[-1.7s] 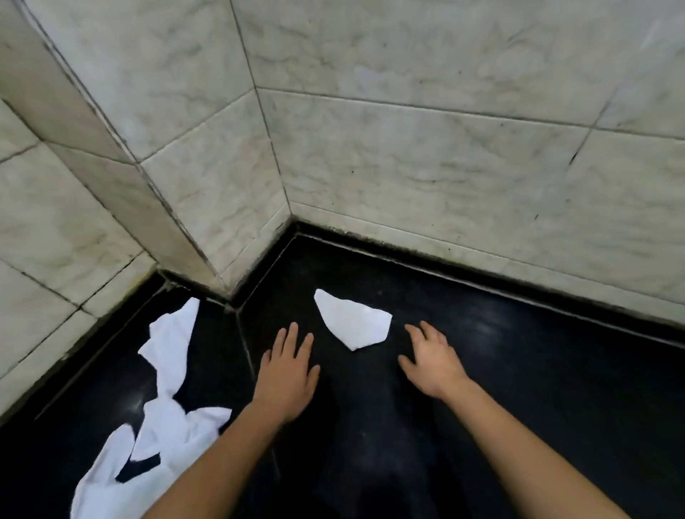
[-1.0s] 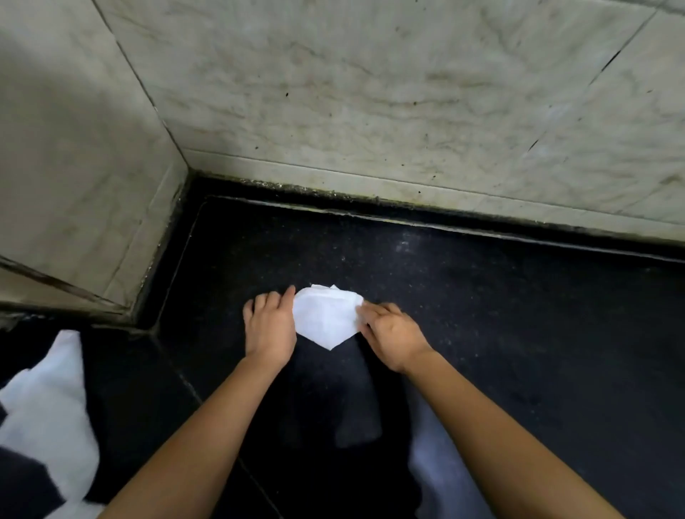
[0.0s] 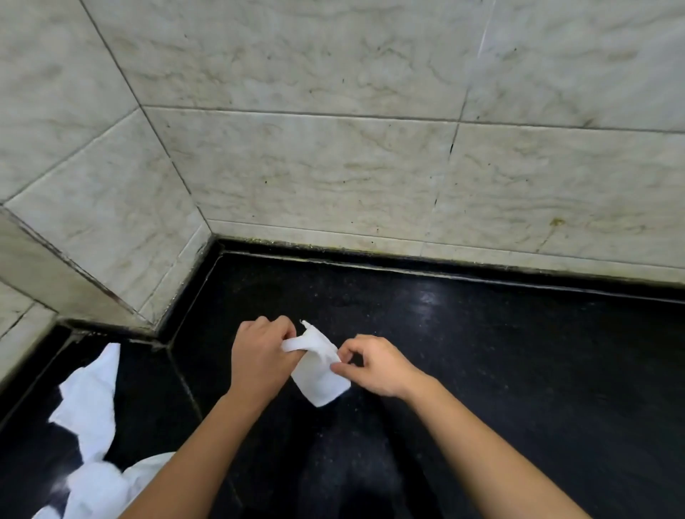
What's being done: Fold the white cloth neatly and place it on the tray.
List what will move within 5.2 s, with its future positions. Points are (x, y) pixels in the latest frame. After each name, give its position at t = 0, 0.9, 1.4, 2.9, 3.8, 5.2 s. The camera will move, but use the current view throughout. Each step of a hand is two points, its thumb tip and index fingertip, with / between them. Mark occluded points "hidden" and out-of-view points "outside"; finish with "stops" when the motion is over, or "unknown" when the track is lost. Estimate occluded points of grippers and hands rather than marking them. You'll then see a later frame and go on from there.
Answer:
white square cloth: (318, 366) (351, 309) (356, 404) (352, 379) (356, 377) (325, 375)
left hand: (295, 341)/(285, 347) (298, 304)/(301, 301) (301, 457)/(304, 458) (324, 373)/(320, 354) (340, 384)/(333, 353) (277, 366)/(283, 364)
right hand: (333, 366)/(338, 363) (413, 299)/(413, 295) (413, 454)/(404, 451) (379, 369)/(382, 345) (379, 371)/(397, 349) (319, 373)/(322, 365)

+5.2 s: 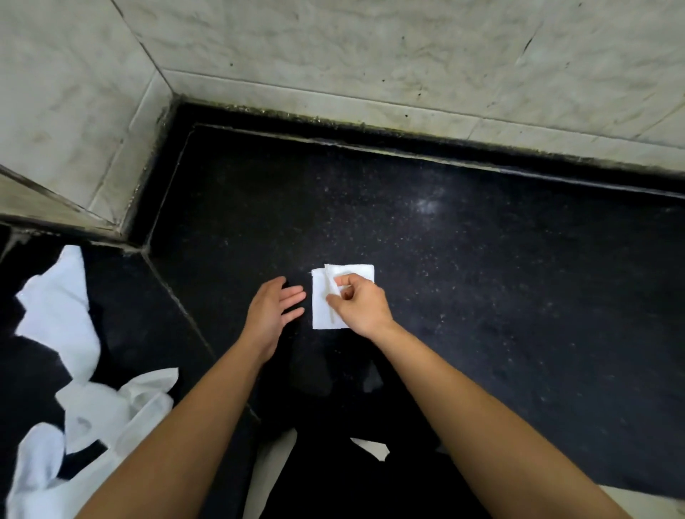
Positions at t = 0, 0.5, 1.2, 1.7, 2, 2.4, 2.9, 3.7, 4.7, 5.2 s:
white square cloth: (338, 294) (336, 301) (334, 302) (337, 318) (332, 325) (349, 320) (446, 364) outside outside outside
left hand: (279, 285)/(285, 281) (310, 296)/(306, 275) (316, 316)/(311, 271) (313, 311)/(302, 286) (305, 318)/(291, 284) (330, 325)/(331, 296) (441, 335)/(447, 333) outside outside outside
right hand: (332, 293)/(334, 283) (366, 298)/(358, 285) (346, 317)/(353, 273) (359, 327)/(367, 319) (355, 324)/(356, 322) (362, 317)/(366, 295) (513, 359)/(489, 347) outside outside outside

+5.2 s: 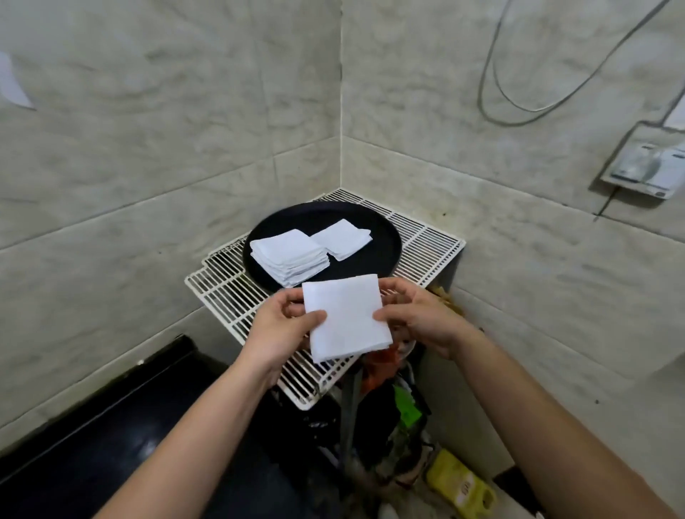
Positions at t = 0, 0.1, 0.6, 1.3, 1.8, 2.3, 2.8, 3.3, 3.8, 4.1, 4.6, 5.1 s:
white square cloth: (346, 317) (351, 282) (341, 222) (335, 229) (347, 213) hidden hidden hidden hidden hidden hidden hidden
left hand: (322, 315)/(315, 297) (330, 277)/(322, 263) (331, 218)/(313, 208) (318, 230)/(302, 215) (310, 209)/(289, 196) outside unknown
right hand: (375, 315)/(367, 287) (374, 274)/(366, 252) (351, 207)/(344, 205) (346, 216)/(341, 210) (342, 191)/(337, 174) (47, 488)/outside unknown

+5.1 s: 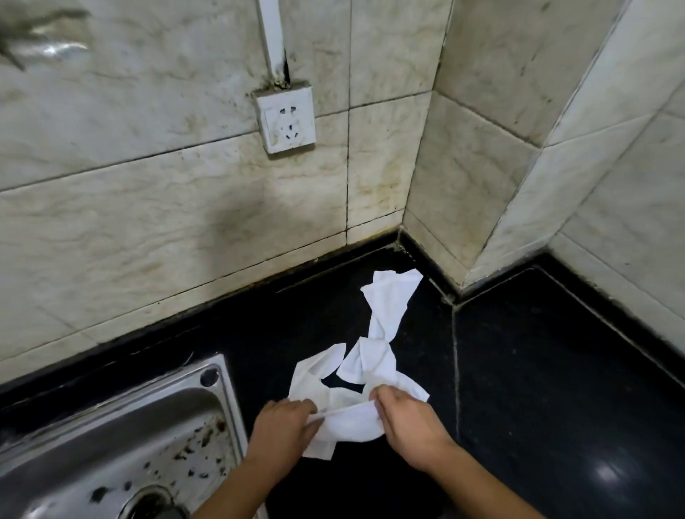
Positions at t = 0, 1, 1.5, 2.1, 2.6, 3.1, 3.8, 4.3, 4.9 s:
white square cloth: (348, 422) outside outside outside outside outside outside outside outside
left hand: (320, 430)/(308, 432) outside outside outside outside outside/(658, 509) outside/(655, 518) outside/(657, 516) outside
right hand: (378, 403)/(374, 402) outside outside outside outside outside outside outside outside

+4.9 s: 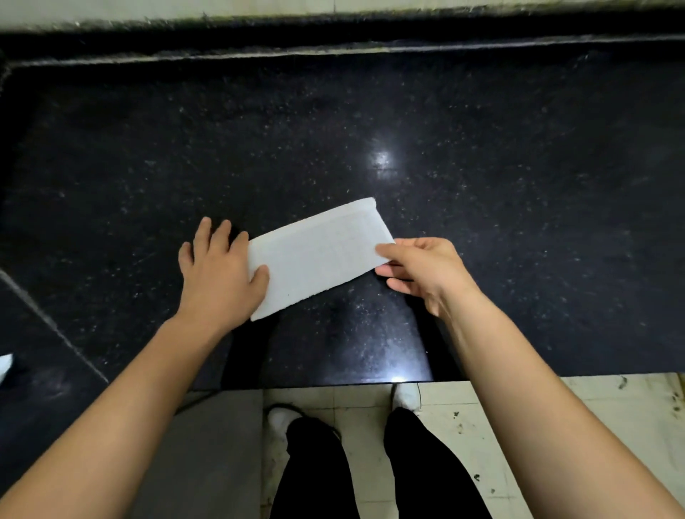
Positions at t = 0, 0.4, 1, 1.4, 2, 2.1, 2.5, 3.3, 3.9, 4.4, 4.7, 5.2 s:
white square cloth: (316, 257) (329, 260) (398, 154) (369, 263) (371, 250) (371, 247) (373, 247) (369, 242) (363, 286) (430, 278) (572, 203) outside
left hand: (261, 264)/(240, 232) (352, 213)/(393, 195) (353, 111)/(348, 103) (323, 326)/(332, 319) (335, 231)/(332, 219) (334, 220)/(330, 208) (359, 227)/(363, 212) (347, 243)/(341, 206) (330, 260)/(315, 246) (409, 278)/(429, 215) (579, 198)/(545, 181) outside
right hand: (378, 247)/(381, 247) (388, 256)/(392, 257) (459, 131)/(464, 129) (411, 332)/(404, 323) (409, 234)/(409, 228) (408, 227)/(409, 221) (402, 214)/(401, 205) (390, 246)/(400, 211) (396, 282)/(404, 275) (461, 282)/(468, 262) (658, 188)/(661, 155) outside

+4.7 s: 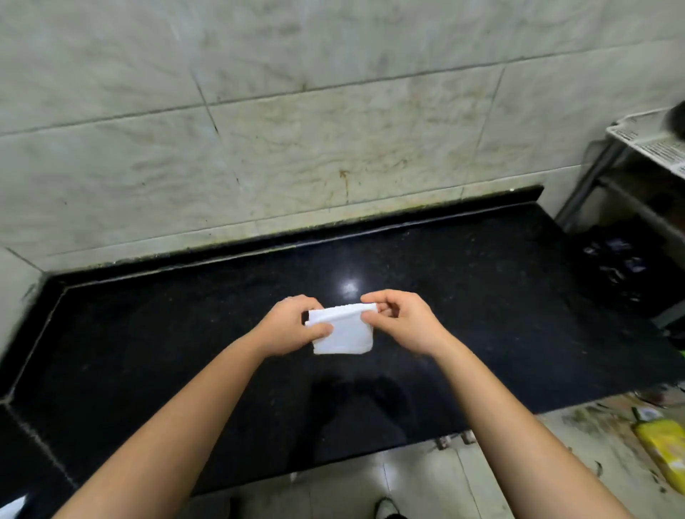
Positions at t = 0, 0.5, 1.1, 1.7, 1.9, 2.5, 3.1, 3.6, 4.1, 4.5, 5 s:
white square cloth: (342, 329) (351, 299) (490, 360) outside outside outside outside outside outside outside hidden
left hand: (332, 328)/(326, 321) (332, 270)/(340, 274) (453, 352)/(465, 324) outside outside outside outside outside outside outside outside
right hand: (366, 318)/(362, 305) (389, 264)/(378, 279) (520, 396)/(535, 341) outside outside outside outside outside outside outside outside

